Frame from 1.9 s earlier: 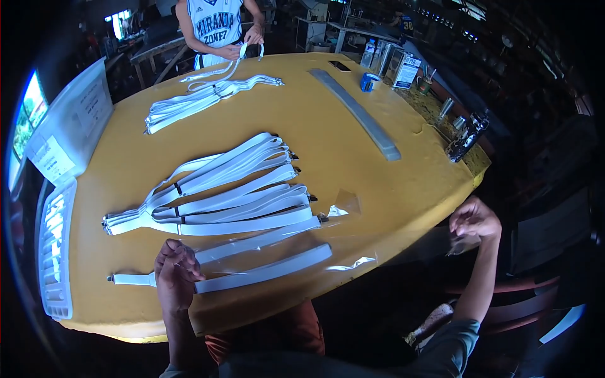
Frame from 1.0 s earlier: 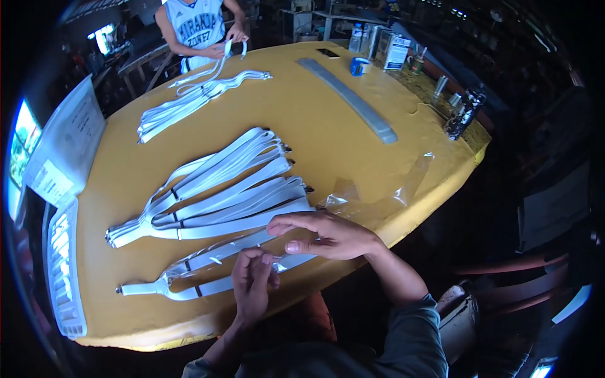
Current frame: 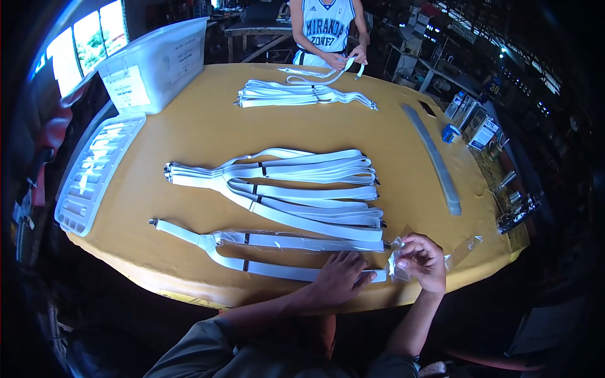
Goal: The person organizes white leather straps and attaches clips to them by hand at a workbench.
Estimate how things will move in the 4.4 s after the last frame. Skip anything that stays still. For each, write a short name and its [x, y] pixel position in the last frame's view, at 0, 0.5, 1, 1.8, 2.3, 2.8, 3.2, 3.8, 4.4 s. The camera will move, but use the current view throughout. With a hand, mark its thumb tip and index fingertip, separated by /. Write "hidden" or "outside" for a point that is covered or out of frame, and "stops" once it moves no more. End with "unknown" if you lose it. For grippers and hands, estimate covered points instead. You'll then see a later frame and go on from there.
white Y-shaped suspender with metal clips: [269, 263] [264, 262] [258, 265] [244, 263] [249, 258] [252, 257] [248, 257] [241, 258] [242, 259]
long clear plastic sleeve: [442, 260] [443, 261] [442, 261] [432, 263] [417, 263] [420, 259] [419, 262] stops
left hand: [373, 277]/[365, 265] [359, 284]/[355, 266] [261, 247]/[257, 233] [220, 236]/[220, 225] [207, 229]/[213, 219] [209, 228]/[213, 218] [209, 228]/[213, 219] [201, 226]/[209, 218] [188, 223]/[197, 215]
right hand: [396, 263]/[402, 240] [390, 263]/[394, 239] [388, 262]/[392, 241] [377, 255]/[383, 233] [357, 249]/[359, 236] [362, 249]/[364, 236] [363, 250]/[365, 237] [346, 251]/[347, 238] [346, 259]/[344, 246]

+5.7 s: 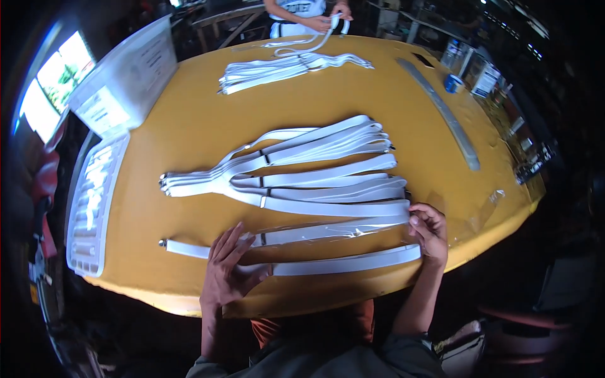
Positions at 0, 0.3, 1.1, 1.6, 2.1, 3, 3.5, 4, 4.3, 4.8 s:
white Y-shaped suspender with metal clips: [293, 263] [291, 263] [251, 261] [242, 264] [235, 266] [239, 266] [243, 265] [244, 269] [243, 264] [237, 267]
long clear plastic sleeve: [460, 227] [467, 221] [470, 222] [469, 227] [467, 223] [464, 232] [443, 233] [444, 236] [447, 238] [442, 236]
left hand: [264, 274]/[253, 238] [255, 275]/[250, 245] [200, 271]/[208, 248] [167, 255]/[170, 242] [161, 257]/[165, 245] [178, 262]/[176, 251] [338, 263]/[331, 251] [326, 264]/[321, 258] [324, 270]/[320, 264] [329, 271]/[325, 264]
right hand: [410, 218]/[410, 209] [421, 212]/[421, 205] [452, 201]/[452, 195] [463, 208]/[458, 203] [462, 203]/[456, 201] [439, 202]/[448, 189] [367, 235]/[367, 206] [364, 248]/[358, 217] [360, 261]/[346, 237] [349, 260]/[334, 232]

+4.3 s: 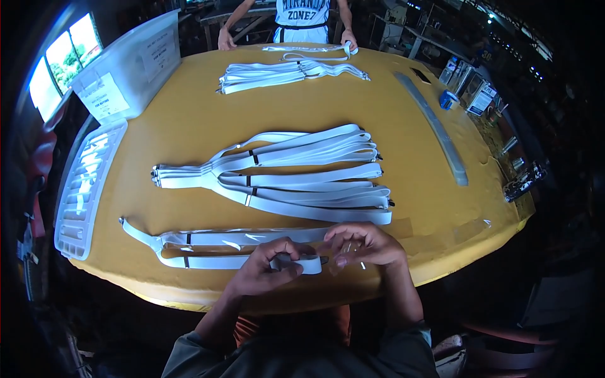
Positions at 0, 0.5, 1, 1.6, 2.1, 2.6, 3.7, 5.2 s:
long clear plastic sleeve: [425, 247] [421, 245] [423, 248] [421, 248] [416, 247] [413, 245] [410, 246] [407, 253]
left hand: [301, 269]/[297, 263] [306, 272]/[302, 264] [318, 264]/[317, 246] [308, 255]/[308, 252] [302, 252]/[307, 248] [304, 261]/[309, 257] [301, 263]/[305, 259] [306, 269]/[299, 253]
right hand: [337, 264]/[325, 239] [326, 262]/[314, 233] [332, 261]/[322, 231] [341, 252]/[333, 223] [340, 252]/[331, 223] [343, 253]/[336, 223] [338, 266]/[330, 229] [320, 277]/[302, 233]

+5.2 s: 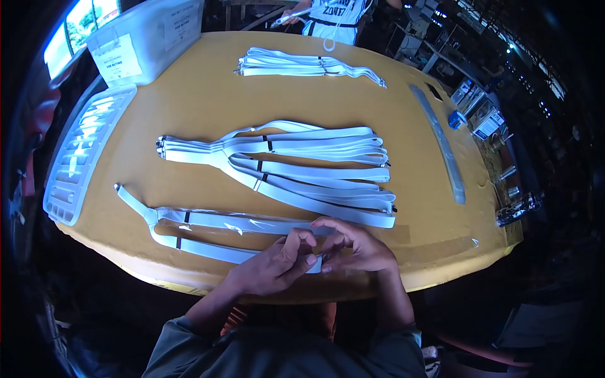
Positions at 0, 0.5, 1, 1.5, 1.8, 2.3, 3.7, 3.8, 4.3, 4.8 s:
white Y-shaped suspender with metal clips: [219, 248] [213, 247] [210, 247] [209, 248] [208, 247] [209, 246] [202, 243] [201, 244] [204, 243] [211, 246]
long clear plastic sleeve: [411, 257] [415, 259] [416, 261] [415, 261] [412, 260] [409, 259] [379, 260] [376, 260] [377, 261] [364, 261]
left hand: [313, 261]/[307, 244] [295, 266]/[292, 258] [296, 270]/[292, 263] [300, 270]/[297, 263] [298, 269]/[294, 262] [298, 268]/[296, 259] [264, 256]/[263, 250] [264, 255]/[261, 247] [263, 252]/[267, 241] [195, 250]/[196, 236]
right hand: [325, 271]/[312, 226] [327, 270]/[315, 229] [324, 276]/[311, 241] [330, 274]/[317, 239] [322, 272]/[312, 238] [315, 266]/[307, 232] [270, 262]/[267, 229] [270, 266]/[270, 223] [281, 262]/[274, 233] [268, 261]/[263, 233]

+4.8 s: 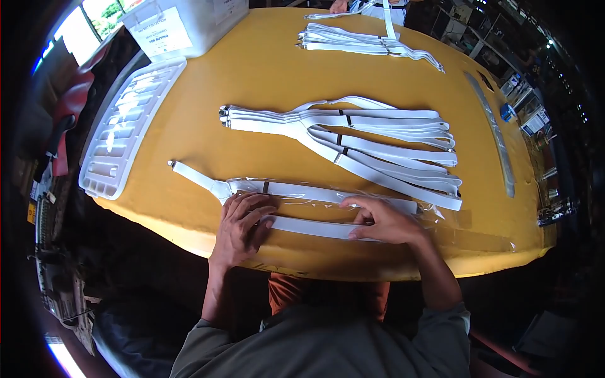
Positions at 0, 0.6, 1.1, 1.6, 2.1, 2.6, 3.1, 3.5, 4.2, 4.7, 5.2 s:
white Y-shaped suspender with metal clips: [288, 219] [289, 216] [292, 214] [285, 213] [276, 214] [268, 213] [269, 217] [259, 213] [278, 209] [305, 214] [292, 212]
long clear plastic sleeve: [440, 241] [407, 235] [404, 235] [391, 231] [380, 229] [372, 229] [363, 230] [359, 229] [350, 226] [365, 227] [352, 224]
left hand: [271, 223]/[272, 209] [271, 222]/[274, 212] [253, 217]/[258, 204] [260, 213]/[260, 206] [259, 213]/[259, 205] [256, 212]/[258, 204] [239, 209]/[233, 183] [237, 205]/[226, 179] [216, 198]/[218, 181] [240, 201]/[235, 204] [230, 198]/[227, 200]
right hand: [349, 236]/[343, 208] [293, 231]/[290, 199] [313, 233]/[305, 204] [291, 227]/[287, 201] [281, 222]/[278, 196] [266, 224]/[265, 198] [256, 220]/[258, 186] [257, 217]/[259, 182] [243, 210]/[253, 170] [410, 234]/[416, 217] [418, 235]/[417, 218]

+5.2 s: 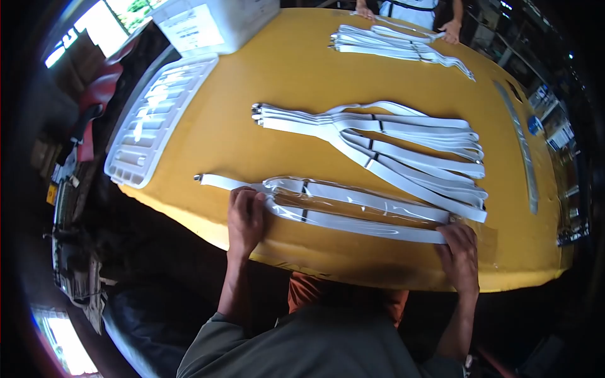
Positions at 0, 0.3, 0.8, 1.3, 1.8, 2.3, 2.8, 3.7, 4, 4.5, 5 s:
white Y-shaped suspender with metal clips: [320, 214] [315, 214] [324, 211] [324, 209] [335, 214] [337, 216] [332, 216] [335, 216] [335, 216] [318, 210] [315, 210]
long clear plastic sleeve: [378, 230] [377, 230] [389, 230] [388, 229] [392, 229] [402, 233] [402, 234] [400, 232] [400, 231] [380, 233] [380, 231]
left hand: [259, 195]/[256, 197] [253, 194]/[250, 194] [283, 217]/[285, 190] [266, 194]/[263, 173] [265, 193]/[269, 175] [261, 192]/[264, 175] [253, 190]/[252, 174] [260, 192]/[259, 178] [260, 191]/[258, 178] [224, 192]/[227, 182] [234, 191]/[235, 185]
right hand: [441, 246]/[442, 229] [438, 248]/[440, 229] [449, 248]/[447, 232] [434, 246]/[440, 231] [464, 234]/[466, 228] [467, 238]/[470, 234] [464, 241]/[466, 238] [466, 243]/[464, 242] [468, 242]/[464, 243] [473, 244]/[468, 243] [472, 242]/[469, 240]

